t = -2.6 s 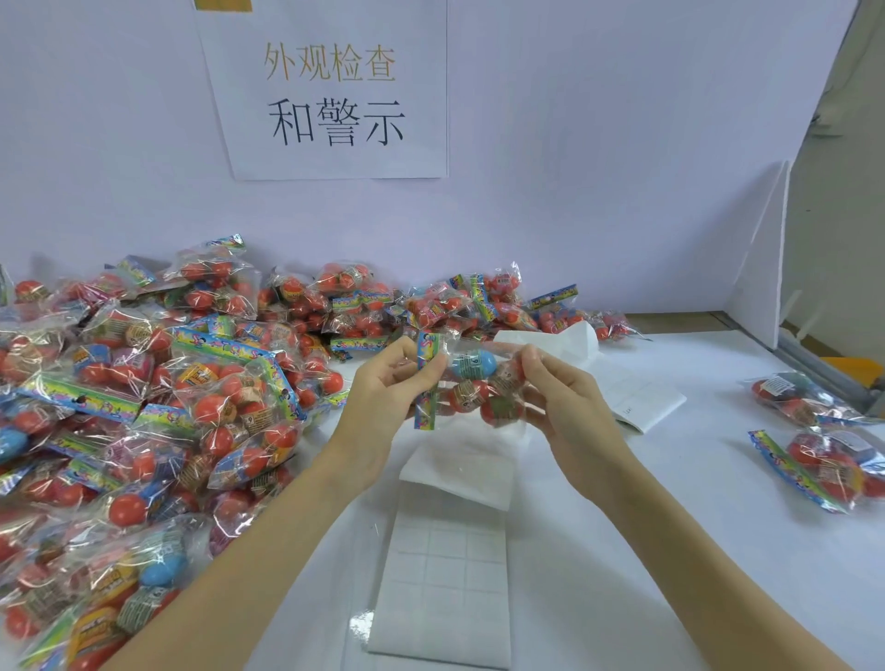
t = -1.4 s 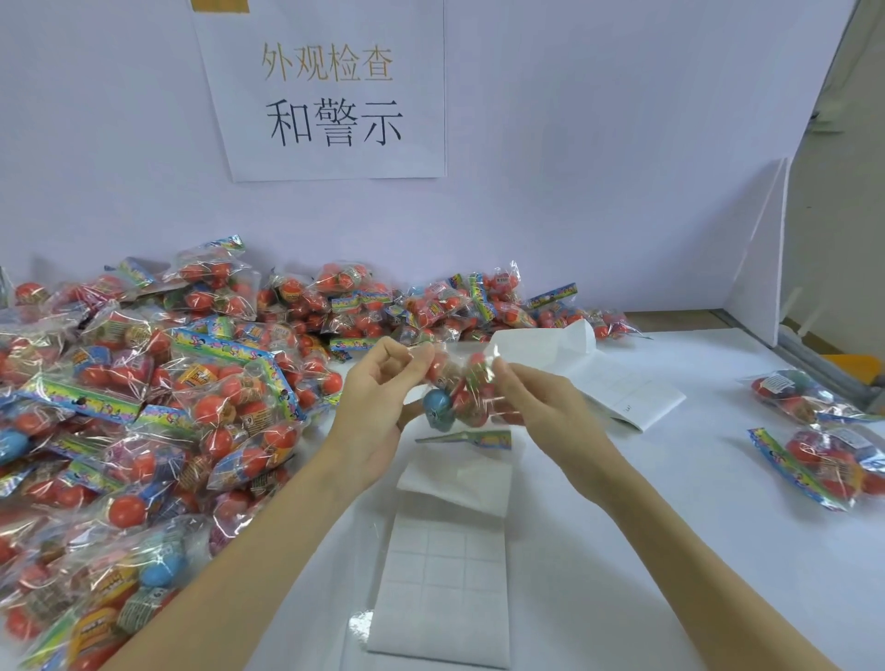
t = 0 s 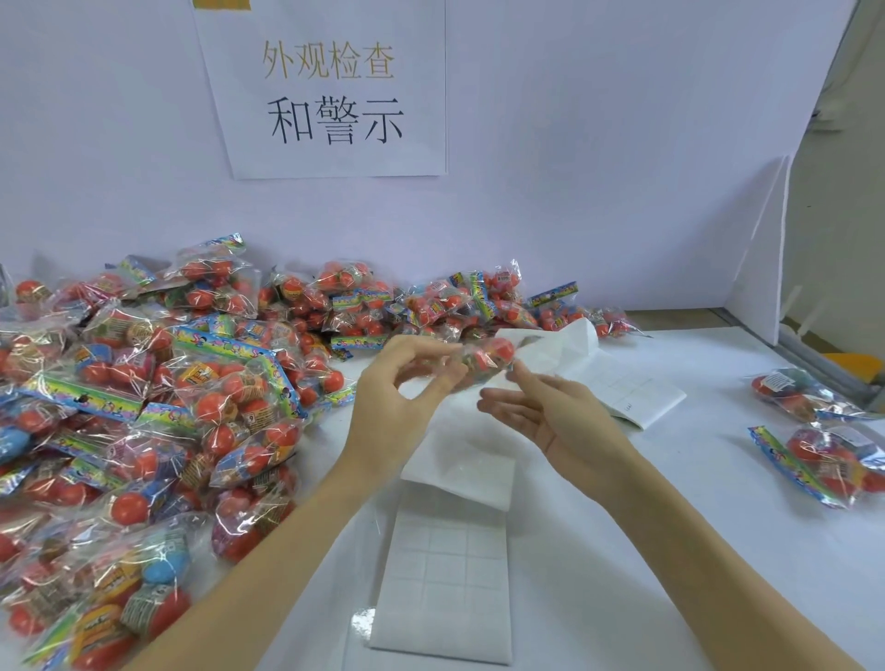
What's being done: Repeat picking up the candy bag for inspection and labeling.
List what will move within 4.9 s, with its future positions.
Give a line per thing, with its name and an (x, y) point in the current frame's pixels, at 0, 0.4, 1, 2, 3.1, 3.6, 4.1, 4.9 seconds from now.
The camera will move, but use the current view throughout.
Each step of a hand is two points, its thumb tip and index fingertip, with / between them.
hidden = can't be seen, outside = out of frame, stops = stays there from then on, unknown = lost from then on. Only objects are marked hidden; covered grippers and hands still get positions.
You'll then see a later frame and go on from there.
clear bag of red and blue candy eggs: (473, 362) (499, 386) (451, 365) (435, 366) (438, 341) (436, 345) (430, 345) (451, 340)
left hand: (458, 365)/(456, 354) (494, 396)/(483, 363) (429, 359)/(438, 355) (400, 334)/(399, 377) (454, 372)/(461, 384) (452, 373)/(439, 411) (447, 364)/(443, 403) (443, 368)/(442, 313)
right hand: (517, 363)/(503, 375) (515, 365)/(489, 368) (493, 368)/(484, 379) (462, 399)/(453, 405) (496, 380)/(488, 381) (488, 393)/(473, 367) (481, 386)/(477, 378) (486, 377)/(492, 337)

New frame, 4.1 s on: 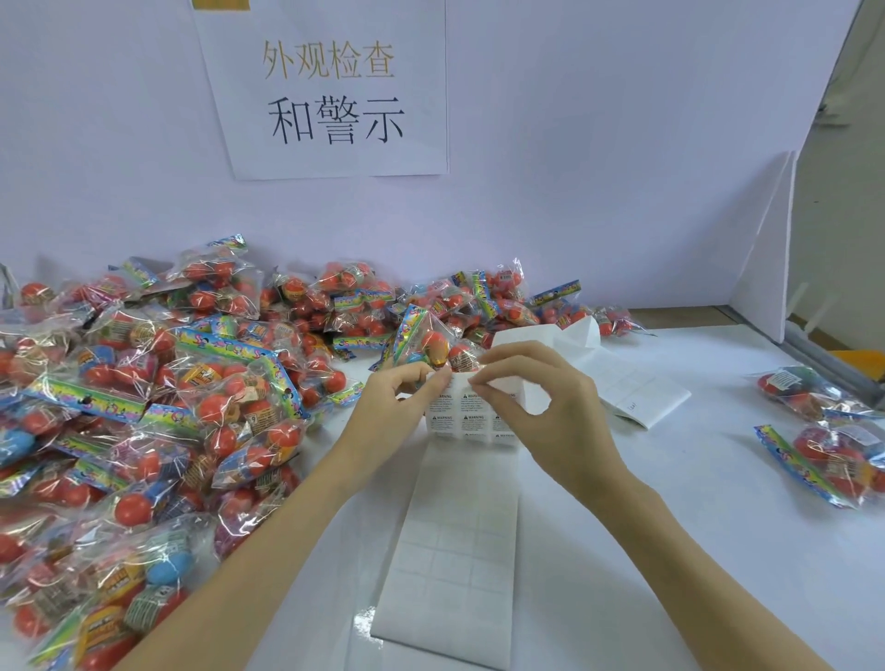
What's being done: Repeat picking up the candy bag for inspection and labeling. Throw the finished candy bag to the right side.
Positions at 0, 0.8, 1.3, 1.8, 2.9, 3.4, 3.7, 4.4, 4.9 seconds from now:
clear bag of red and blue candy eggs: (431, 344) (453, 340) (462, 345) (460, 346) (458, 351) (780, 155) hidden hidden hidden
clear bag of red candy eggs: (322, 379) (322, 379) (322, 379) (322, 379) (322, 379) (359, 373) (380, 370) (425, 362) (468, 361)
left hand: (448, 364)/(445, 403) (445, 368)/(443, 312) (452, 382)/(459, 323) (455, 380)/(457, 329) (470, 381)/(419, 296) (382, 390)/(369, 357) (352, 396)/(355, 377) (443, 391)/(417, 328) (487, 385)/(449, 318)
right hand: (483, 386)/(479, 378) (488, 377)/(494, 337) (489, 379)/(509, 329) (491, 378)/(513, 327) (479, 379)/(476, 371) (629, 293)/(600, 251) (553, 336)/(515, 308) (520, 356)/(495, 351) (510, 358)/(489, 360)

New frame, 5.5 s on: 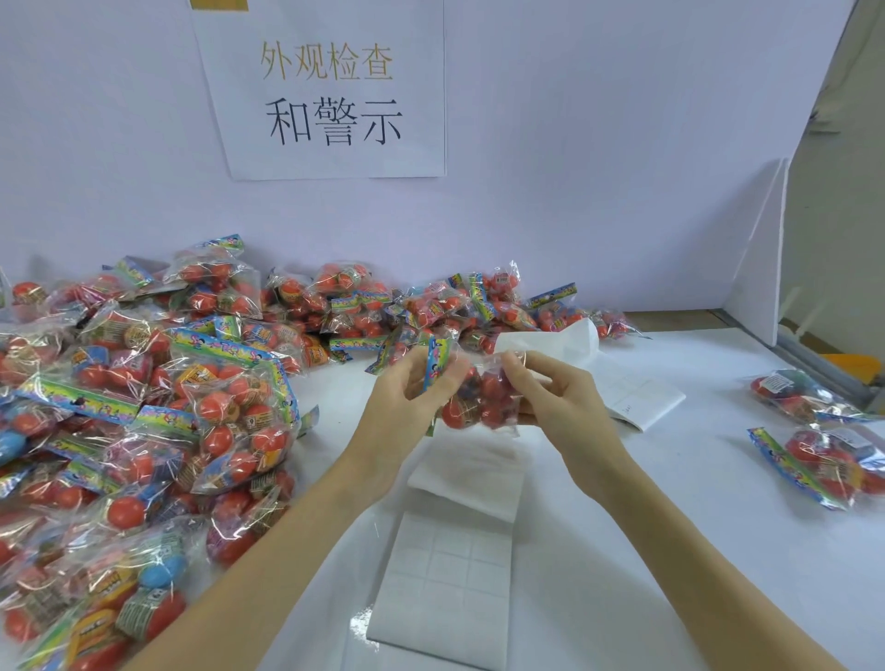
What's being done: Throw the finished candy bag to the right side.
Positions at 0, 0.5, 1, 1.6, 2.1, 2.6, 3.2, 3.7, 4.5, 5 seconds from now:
clear bag of red candy eggs: (473, 392) (474, 387) (467, 409) (477, 381) (489, 401) (488, 395) (464, 376) (479, 365) (471, 342) (471, 351)
left hand: (462, 360)/(467, 362) (431, 355)/(451, 364) (456, 366)/(452, 374) (438, 358)/(436, 366) (449, 364)/(448, 363) (455, 364)/(462, 364) (433, 353)/(443, 368) (444, 375)/(439, 378) (437, 363)/(441, 363) (439, 371)/(435, 371)
right hand: (508, 354)/(489, 377) (517, 348)/(487, 347) (488, 378)/(470, 371) (505, 355)/(488, 350) (504, 362)/(487, 364) (512, 350)/(494, 353) (482, 376)/(477, 390) (499, 364)/(484, 380) (512, 377)/(492, 355) (508, 366)/(508, 384)

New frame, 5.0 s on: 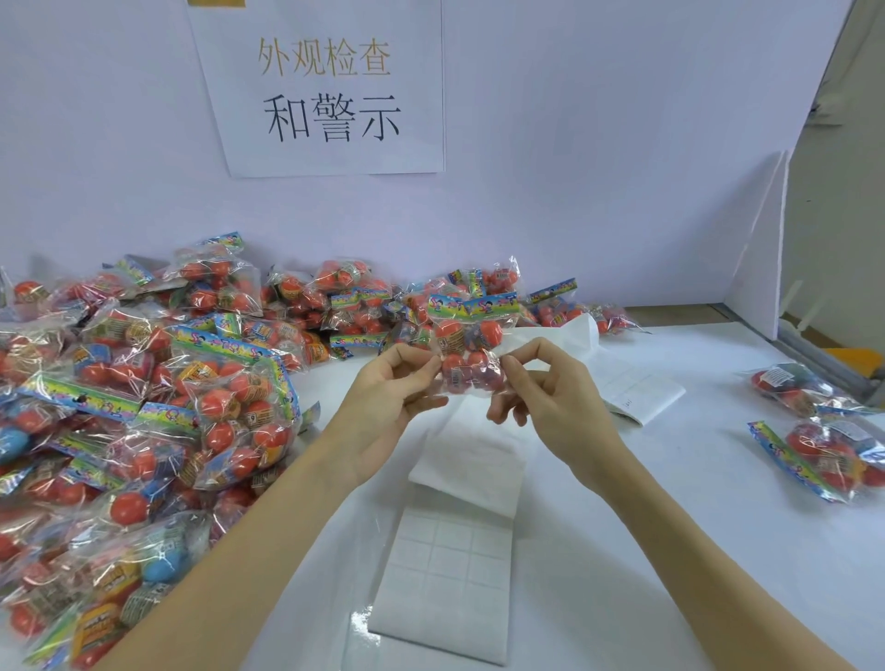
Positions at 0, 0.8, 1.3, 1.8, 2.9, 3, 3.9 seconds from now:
clear bag of red candy eggs: (470, 346) (453, 384) (473, 385) (467, 369) (442, 370) (445, 364) (457, 375)
left hand: (438, 367)/(435, 367) (430, 349)/(429, 364) (435, 359)/(436, 374) (414, 331)/(441, 357) (405, 335)/(413, 376) (413, 331)/(420, 369) (439, 359)/(451, 353)
right hand: (507, 361)/(507, 379) (494, 363)/(485, 386) (515, 352)/(504, 367) (490, 383)/(487, 357) (474, 395)/(469, 384) (483, 399)/(475, 385) (485, 369)/(476, 382)

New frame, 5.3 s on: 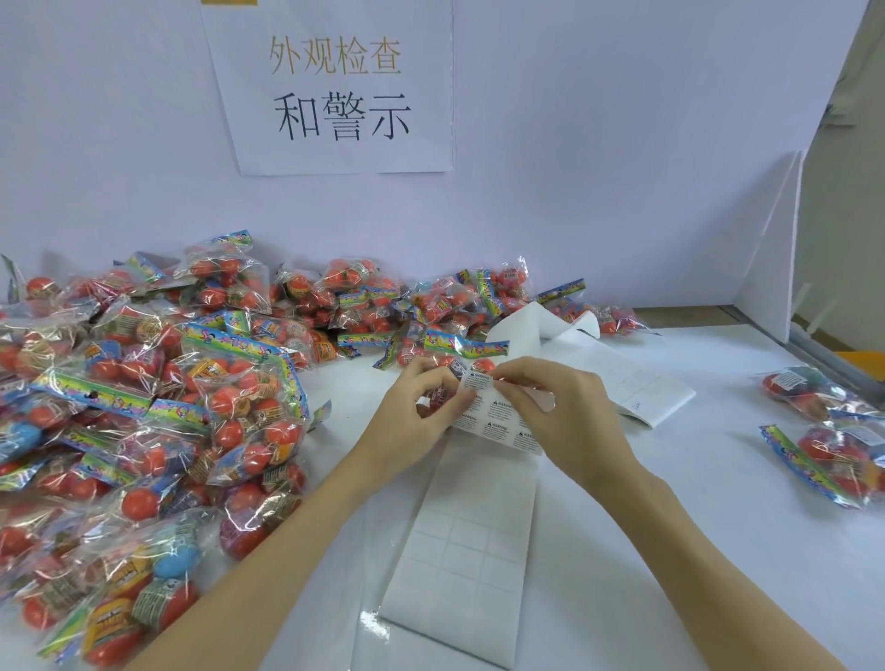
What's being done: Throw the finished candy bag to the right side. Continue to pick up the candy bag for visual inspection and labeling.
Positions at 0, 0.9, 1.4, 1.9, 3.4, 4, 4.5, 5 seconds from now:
clear bag of red candy eggs: (459, 362) (451, 361) (431, 349) (449, 344) (462, 349) (457, 354) (466, 359) (467, 378)
small white warning sticker: hidden (475, 379) (520, 342) (482, 373) (481, 378) (478, 384) (478, 388) hidden
left hand: (471, 389)/(461, 406) (450, 392)/(449, 406) (436, 367)/(439, 332) (462, 368)/(457, 323) (473, 376)/(432, 299) (477, 379)/(455, 344) (475, 371)/(464, 350) (432, 333)/(445, 354)
right hand: (501, 384)/(493, 380) (498, 383)/(493, 378) (530, 348)/(528, 348) (493, 372)/(505, 333) (485, 371)/(486, 371) (487, 378)/(469, 379) (490, 398)/(476, 383) (478, 391)/(478, 394)

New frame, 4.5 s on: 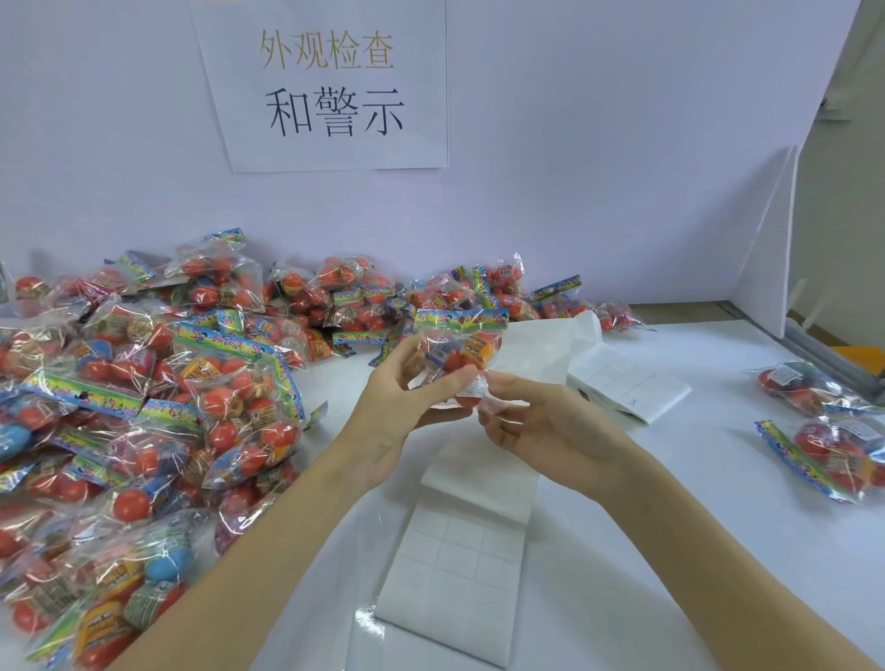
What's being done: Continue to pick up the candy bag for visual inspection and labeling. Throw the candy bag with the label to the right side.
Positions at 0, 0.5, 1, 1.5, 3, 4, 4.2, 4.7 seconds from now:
clear bag of red candy eggs: (460, 357) (461, 376) hidden hidden hidden hidden hidden hidden
clear bag of red candy eggs: (413, 345) (413, 345) (413, 345) (413, 345) (472, 389) (461, 346) (460, 343) (476, 410)
left hand: (470, 369)/(459, 347) (426, 330)/(439, 352) (387, 385)/(369, 350) (421, 386)/(398, 331) (445, 343)/(463, 358) (421, 344)/(432, 362) (414, 342)/(425, 356) (464, 361)/(468, 361)
right hand: (485, 396)/(470, 381) (473, 388)/(473, 392) (569, 323)/(521, 308) (557, 329)/(535, 312) (512, 346)/(482, 363) (501, 369)/(489, 386) (503, 364)/(491, 379) (506, 355)/(490, 375)

